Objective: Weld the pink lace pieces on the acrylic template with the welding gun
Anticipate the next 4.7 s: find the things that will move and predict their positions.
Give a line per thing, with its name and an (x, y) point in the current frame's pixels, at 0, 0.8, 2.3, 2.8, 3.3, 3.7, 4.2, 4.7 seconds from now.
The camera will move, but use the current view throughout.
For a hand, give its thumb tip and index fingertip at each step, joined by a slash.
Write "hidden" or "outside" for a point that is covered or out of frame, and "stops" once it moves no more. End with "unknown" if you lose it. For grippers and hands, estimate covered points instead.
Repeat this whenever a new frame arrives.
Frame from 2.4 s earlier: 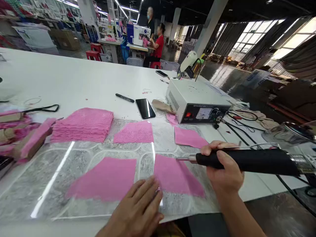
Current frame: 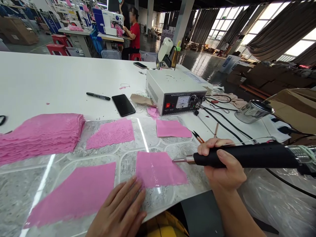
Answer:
black-handled welding gun: (248, 157) (264, 164) hidden (199, 179) stops
layered pink lace panel: (159, 169) (159, 169) (157, 171) (145, 160) (103, 179) (103, 178) (92, 194) (89, 192)
layered pink lace panel: (79, 194) (79, 194) (79, 194) (79, 194) (79, 194) (79, 194) (79, 200) (78, 207)
left hand: (142, 208)/(148, 191) (140, 209)/(147, 192) (175, 214)/(175, 206) (172, 172)/(170, 169) (57, 203)/(57, 208) (51, 204)/(55, 203) (25, 235)/(38, 214) (15, 217)/(30, 218)
right hand: (220, 151)/(219, 149) (232, 158)/(231, 155) unknown

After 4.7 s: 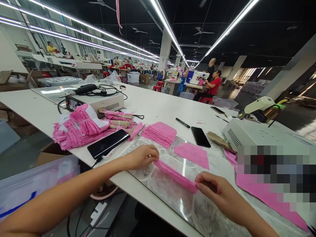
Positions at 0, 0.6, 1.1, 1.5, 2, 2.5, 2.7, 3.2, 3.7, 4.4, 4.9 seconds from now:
layered pink lace panel: (176, 175) (161, 128) hidden hidden hidden hidden hidden hidden hidden hidden hidden
layered pink lace panel: (175, 178) (161, 129) hidden hidden hidden hidden hidden hidden hidden hidden hidden
pink lace piece: (193, 154) (193, 154) (187, 151) (187, 150) (187, 150) (186, 150) (186, 150) (190, 152) (189, 149) (175, 177) (175, 177)
left hand: (156, 158)/(158, 163) (150, 121)/(151, 123) (177, 152)/(176, 154) (176, 147)/(175, 152) (176, 146)/(177, 150) (175, 149)/(176, 153) (176, 151)/(178, 154) (185, 152)/(183, 150) (184, 146)/(183, 149) (174, 152)/(175, 153) (177, 153)/(176, 154)
right hand: (194, 181)/(198, 190) (174, 132)/(172, 133) (198, 159)/(195, 158) (199, 160)/(195, 159) (193, 156)/(192, 158) (190, 158)/(189, 159) (191, 157)/(189, 159) (194, 153)/(196, 158) (203, 159)/(196, 155) (184, 156)/(181, 155) (185, 154)/(182, 158)

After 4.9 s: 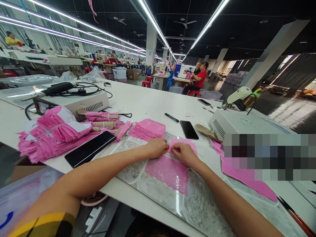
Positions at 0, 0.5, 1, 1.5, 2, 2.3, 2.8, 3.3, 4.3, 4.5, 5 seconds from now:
pink lace piece: (185, 145) (184, 145) (183, 145) (181, 145) (182, 145) (181, 145) (186, 145) (221, 158) (218, 192) (221, 193) (224, 198)
plain pink fabric piece: (247, 180) (247, 180) (247, 180) (247, 180) (247, 180) (247, 180) (247, 180) (247, 180) (247, 180) (247, 180) (254, 173)
left hand: (167, 150)/(166, 151) (166, 148)/(166, 150) (167, 148)/(166, 151) (167, 148)/(166, 151) (166, 147)/(167, 148) (167, 150)/(167, 152) (185, 154)/(175, 150) (204, 165)/(199, 163) (183, 180)/(189, 176) (211, 167)/(212, 170) (226, 167)/(224, 169)
right hand: (174, 150)/(172, 154) (174, 150)/(175, 156) (174, 150)/(178, 156) (174, 150)/(177, 156) (170, 150)/(171, 154) (171, 148)/(173, 153) (188, 137)/(188, 140) (246, 166)/(244, 170) (226, 224)/(216, 205) (241, 218)/(232, 205) (246, 217)/(238, 208)

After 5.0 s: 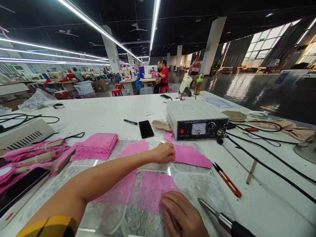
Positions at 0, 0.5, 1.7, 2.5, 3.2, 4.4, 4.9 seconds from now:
plain pink fabric piece: (190, 155) (189, 156) (160, 188) (165, 196) (171, 197) (166, 201) (140, 199)
left hand: (172, 158)/(172, 160) (171, 155)/(170, 159) (145, 192)/(141, 200) (149, 202)/(146, 208) (163, 207)/(160, 210) (158, 196)/(161, 205) (140, 171)/(139, 188)
right hand: (169, 208)/(161, 203) (173, 204)/(165, 197) (181, 202)/(176, 203) (182, 214)/(175, 218) (181, 215)/(174, 217) (174, 192)/(168, 186) (137, 184)/(133, 184)

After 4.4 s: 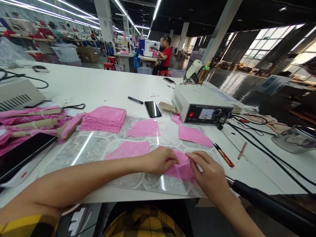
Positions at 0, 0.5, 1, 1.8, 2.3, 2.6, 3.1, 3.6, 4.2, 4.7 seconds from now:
plain pink fabric piece: (181, 166) (160, 164) (172, 164) (173, 163) (178, 166) (170, 163) (171, 171) stops
plain pink fabric piece: hidden hidden hidden (174, 158) (172, 159) (150, 154) (130, 156) (126, 157) (127, 157) (124, 158)
left hand: (174, 162)/(176, 168) (159, 142)/(159, 156) (178, 159)/(171, 164) (179, 161)/(169, 164) (176, 156)/(168, 159) (149, 138)/(144, 142) (123, 150)/(119, 152) (114, 155)/(117, 157) (111, 156)/(116, 158) (112, 151)/(110, 160)
right hand: (191, 159)/(184, 155) (159, 151)/(153, 151) (174, 159)/(170, 151) (185, 161)/(177, 153) (195, 169)/(194, 172) (178, 166)/(176, 167) (155, 147)/(154, 148) (151, 145)/(150, 148) (150, 144)/(150, 148) (145, 149)/(145, 150)

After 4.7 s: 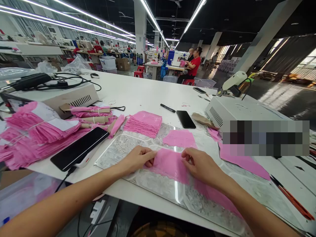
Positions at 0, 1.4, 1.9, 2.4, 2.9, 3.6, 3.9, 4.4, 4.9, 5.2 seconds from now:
plain pink fabric piece: (214, 195) (214, 195) (218, 185) stops
plain pink fabric piece: (169, 164) (178, 153) stops
left hand: (158, 154)/(155, 163) (153, 170)/(166, 170) (173, 184)/(183, 173) (203, 192)/(214, 184) (195, 187)/(211, 181) (196, 187)/(208, 180) (195, 187)/(209, 180) (204, 191)/(216, 185) (229, 208)/(247, 207) (228, 207)/(245, 205)
right hand: (186, 159)/(184, 160) (202, 180)/(189, 178) (257, 211)/(243, 199) (269, 223)/(259, 207) (259, 214)/(258, 199) (261, 207)/(261, 209) (269, 218)/(264, 216) outside unknown

